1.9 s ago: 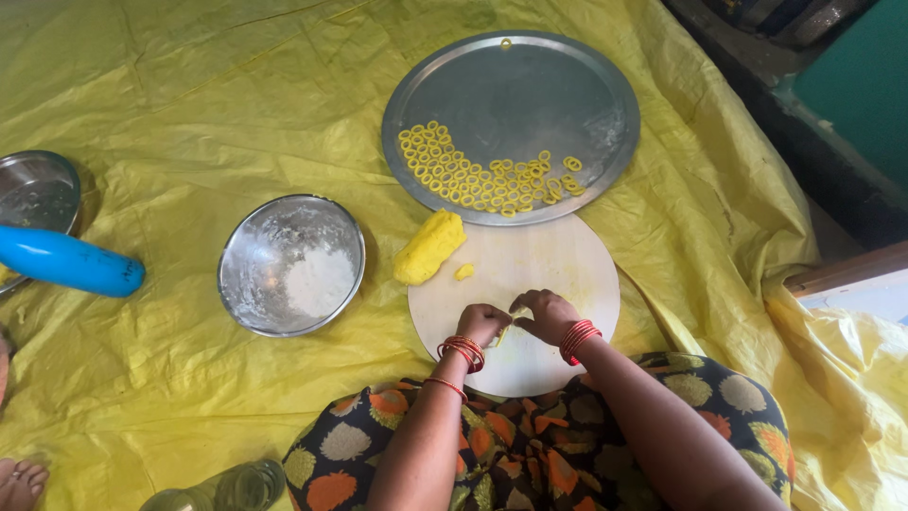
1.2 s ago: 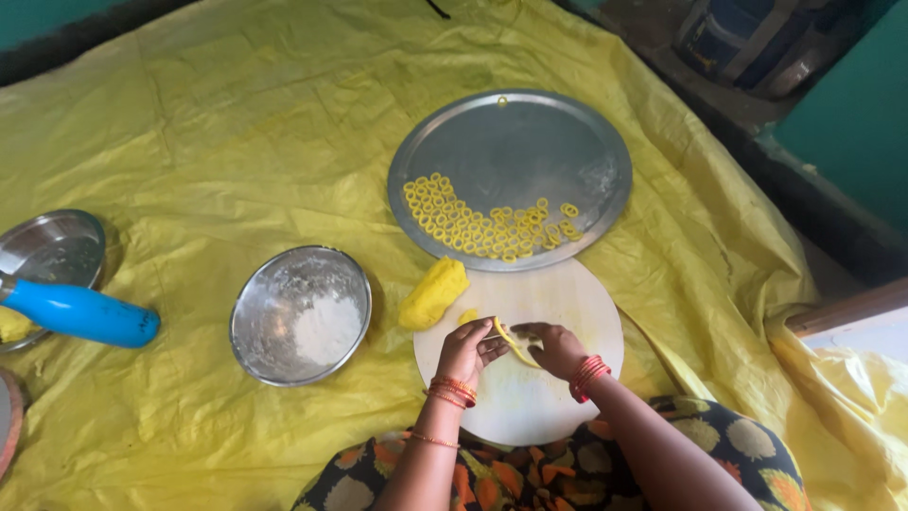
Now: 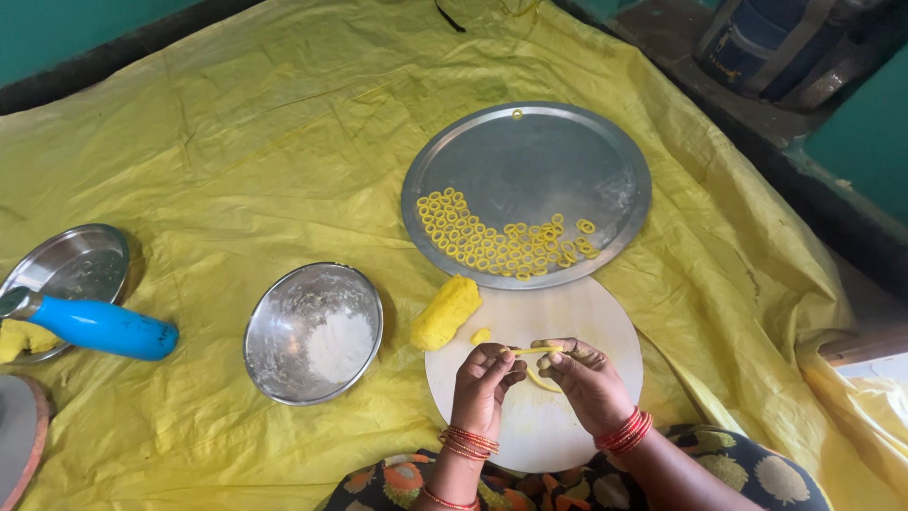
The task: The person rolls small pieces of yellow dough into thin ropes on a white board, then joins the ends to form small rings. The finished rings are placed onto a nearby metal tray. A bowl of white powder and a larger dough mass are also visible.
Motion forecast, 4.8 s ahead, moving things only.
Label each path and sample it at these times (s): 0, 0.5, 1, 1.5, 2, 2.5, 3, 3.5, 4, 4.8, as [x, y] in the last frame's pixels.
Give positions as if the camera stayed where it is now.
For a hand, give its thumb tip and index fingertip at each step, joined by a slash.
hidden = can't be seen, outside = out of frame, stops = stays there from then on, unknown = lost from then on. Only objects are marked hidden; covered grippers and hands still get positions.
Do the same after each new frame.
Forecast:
yellow dough strand for a ring: [533, 351] [533, 355] [537, 360] [542, 367] [541, 379] [542, 386] [536, 378] stops
left hand: [507, 356]/[506, 352] [513, 361]/[513, 349] [521, 361]/[525, 350] [534, 372]/[536, 365] [537, 380]/[537, 376] [534, 379]/[538, 379] [526, 369]/[530, 374] [525, 368]/[529, 365] [532, 377]/[533, 373] [528, 371]/[530, 362]
right hand: [560, 357]/[549, 347] [562, 352]/[553, 339] [555, 356]/[552, 339] [552, 364]/[544, 354] [553, 380]/[543, 367] [546, 386]/[545, 369] [547, 376]/[542, 363] stops

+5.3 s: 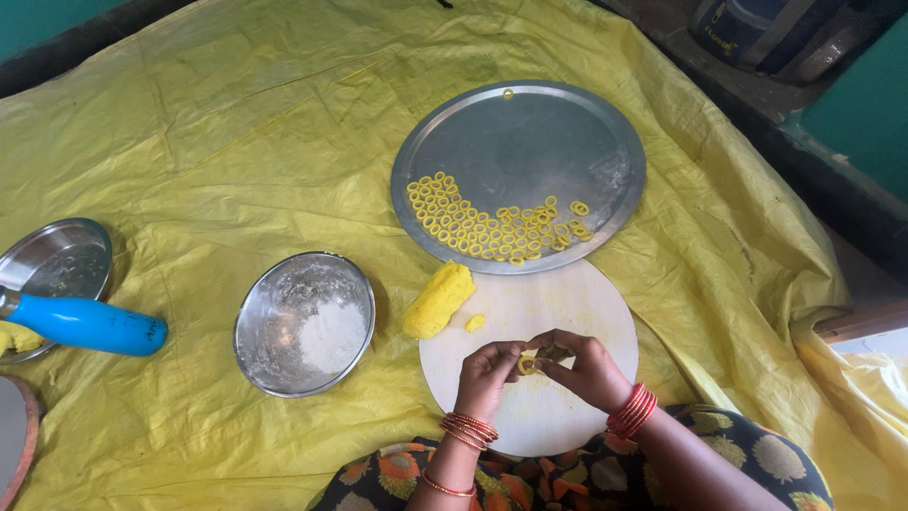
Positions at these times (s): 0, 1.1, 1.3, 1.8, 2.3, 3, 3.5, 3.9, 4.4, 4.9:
thin yellow dough rope: [536, 370] [536, 370] [536, 370] [536, 370] [536, 370] [527, 368] [515, 357] [518, 354] [525, 358] [528, 358]
left hand: [515, 350]/[523, 350] [520, 357]/[522, 346] [524, 360]/[526, 348] [512, 352]/[508, 337] [496, 344]/[492, 333] [510, 354]/[491, 348] [496, 344]/[496, 334] [508, 345]/[513, 332] [517, 349]/[516, 337] [519, 351]/[520, 339]
right hand: [540, 367]/[532, 345] [539, 362]/[535, 347] [541, 363]/[542, 349] [574, 312]/[569, 298] [562, 340]/[563, 331] [547, 369]/[547, 361] [533, 367]/[534, 353] [539, 346]/[535, 337] stops

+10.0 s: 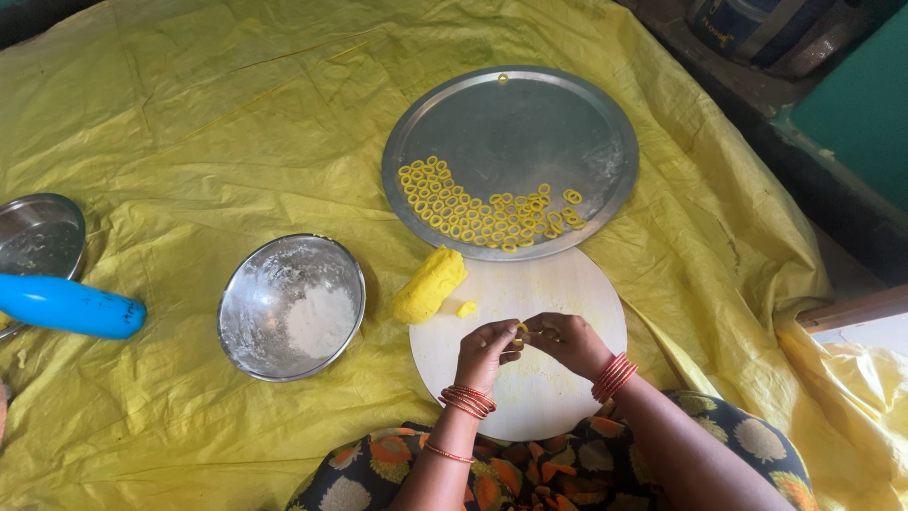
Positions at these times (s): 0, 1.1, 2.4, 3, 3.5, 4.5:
thin yellow dough rope: [519, 335] [574, 197] stops
small yellow dough piece: [467, 308] [467, 308] [513, 326] [522, 331] hidden hidden
left hand: [512, 326]/[518, 324] [500, 323]/[500, 319] [517, 354]/[508, 328] [514, 357]/[493, 315] [467, 357]/[443, 317] [462, 339]/[441, 306]
right hand: [527, 338]/[526, 327] [563, 302]/[563, 289] [549, 355]/[540, 327] [539, 349]/[539, 315] [499, 378]/[514, 323] [477, 364]/[492, 308]

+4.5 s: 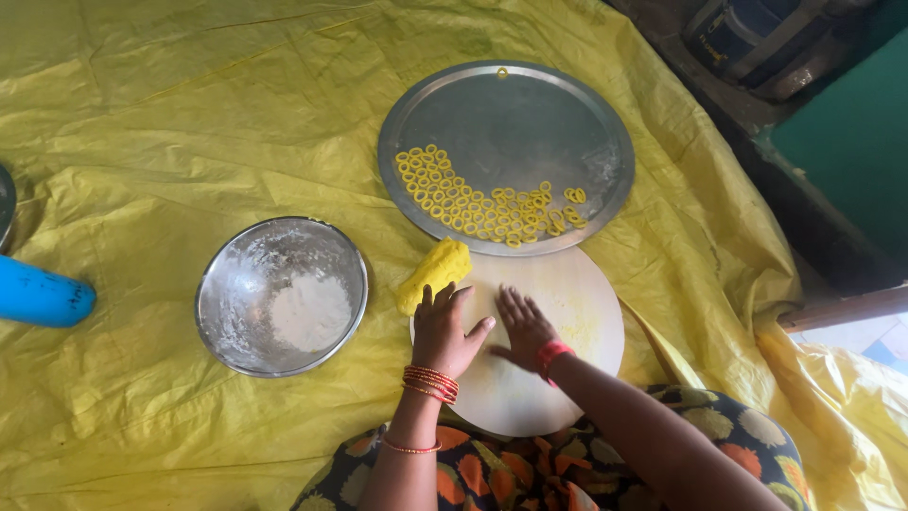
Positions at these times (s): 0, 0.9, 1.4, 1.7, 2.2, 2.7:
small yellow dough piece: hidden [520, 323] [512, 298] [526, 324] [527, 320] [517, 302]
right hand: [485, 349]/[500, 294] [493, 372]/[520, 321] [490, 317]/[508, 264] [506, 390]/[522, 330] [509, 360]/[533, 310] [503, 325]/[520, 273]

